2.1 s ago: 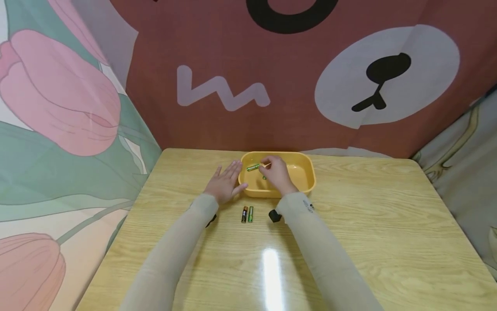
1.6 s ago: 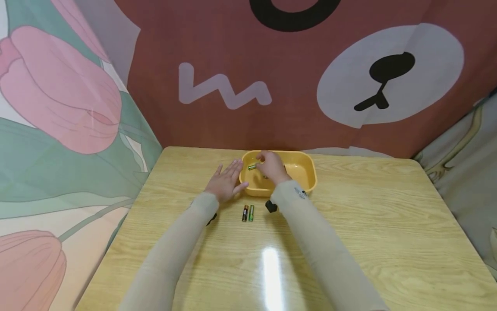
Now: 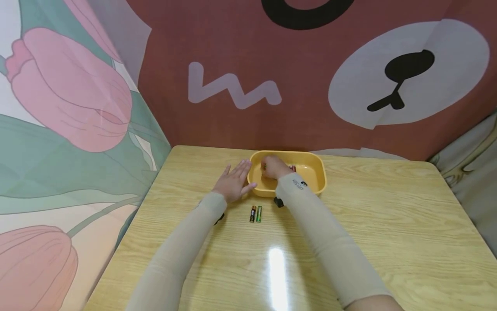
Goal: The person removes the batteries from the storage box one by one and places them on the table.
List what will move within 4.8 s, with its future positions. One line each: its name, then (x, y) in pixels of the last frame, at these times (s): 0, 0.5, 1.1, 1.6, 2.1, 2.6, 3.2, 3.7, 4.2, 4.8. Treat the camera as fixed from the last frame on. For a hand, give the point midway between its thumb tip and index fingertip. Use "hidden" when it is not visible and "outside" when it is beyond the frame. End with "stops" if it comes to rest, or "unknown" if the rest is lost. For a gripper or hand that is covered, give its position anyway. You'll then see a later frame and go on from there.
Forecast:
green battery: (263, 167) (266, 166) (268, 168) (270, 166) (271, 167) (272, 167) (275, 169) (276, 174) (276, 180) (273, 197)
right hand: (265, 171) (268, 172) (268, 174) (270, 173) (272, 167) (273, 168) (276, 170) (277, 174) (277, 182) (275, 198)

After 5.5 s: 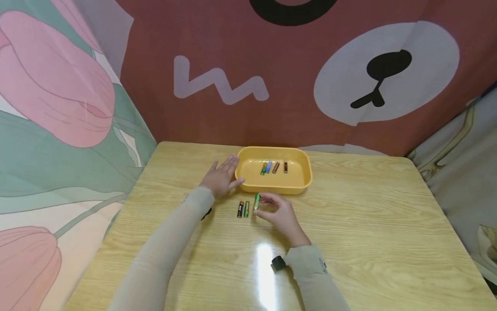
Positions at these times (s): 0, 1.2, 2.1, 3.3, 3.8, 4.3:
right hand: (258, 204) (255, 208) (253, 209) (253, 209) (260, 205) (267, 197)

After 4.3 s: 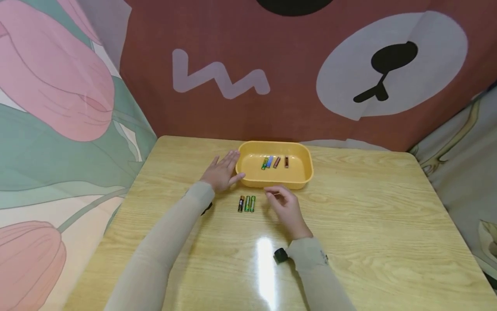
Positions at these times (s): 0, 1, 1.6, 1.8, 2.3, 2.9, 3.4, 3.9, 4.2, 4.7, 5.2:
right hand: (268, 192) (273, 155) (267, 158) (266, 160) (268, 163) (267, 166) (266, 162) (263, 160) (263, 156) (263, 153) (267, 157)

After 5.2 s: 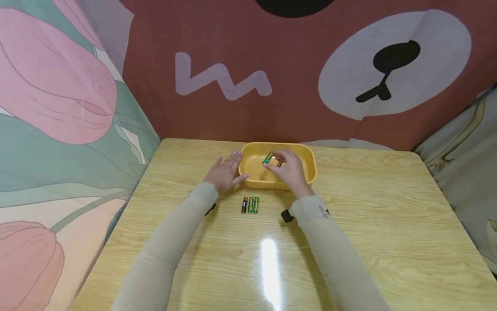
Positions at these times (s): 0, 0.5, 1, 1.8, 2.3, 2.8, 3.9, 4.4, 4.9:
green and gold battery: (268, 158) (270, 165) (269, 174) (266, 194) (264, 199) (263, 203) stops
right hand: (269, 159) (272, 165) (272, 175) (268, 194) (266, 200) (265, 203) stops

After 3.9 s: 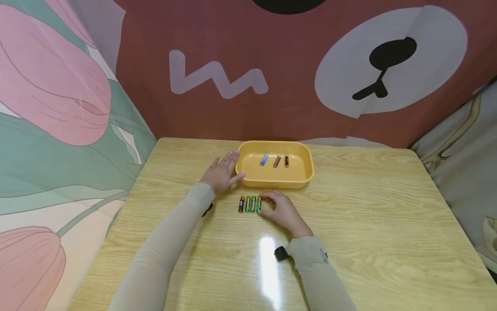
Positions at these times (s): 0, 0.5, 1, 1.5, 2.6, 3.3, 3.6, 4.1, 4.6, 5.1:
right hand: (261, 204) (260, 205) (260, 205) (261, 202) (270, 174) (267, 159) (269, 156) (265, 154) (265, 155) (265, 162)

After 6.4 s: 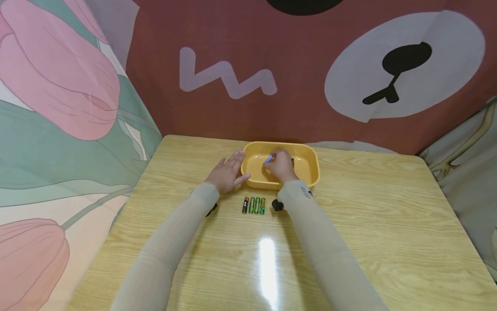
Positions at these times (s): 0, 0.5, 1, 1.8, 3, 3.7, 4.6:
blue battery: (269, 159) (268, 156) (269, 151) (274, 143) (280, 173) (277, 197) (272, 205)
right hand: (269, 161) (269, 156) (269, 151) (276, 142) (283, 173) (278, 197) (273, 206)

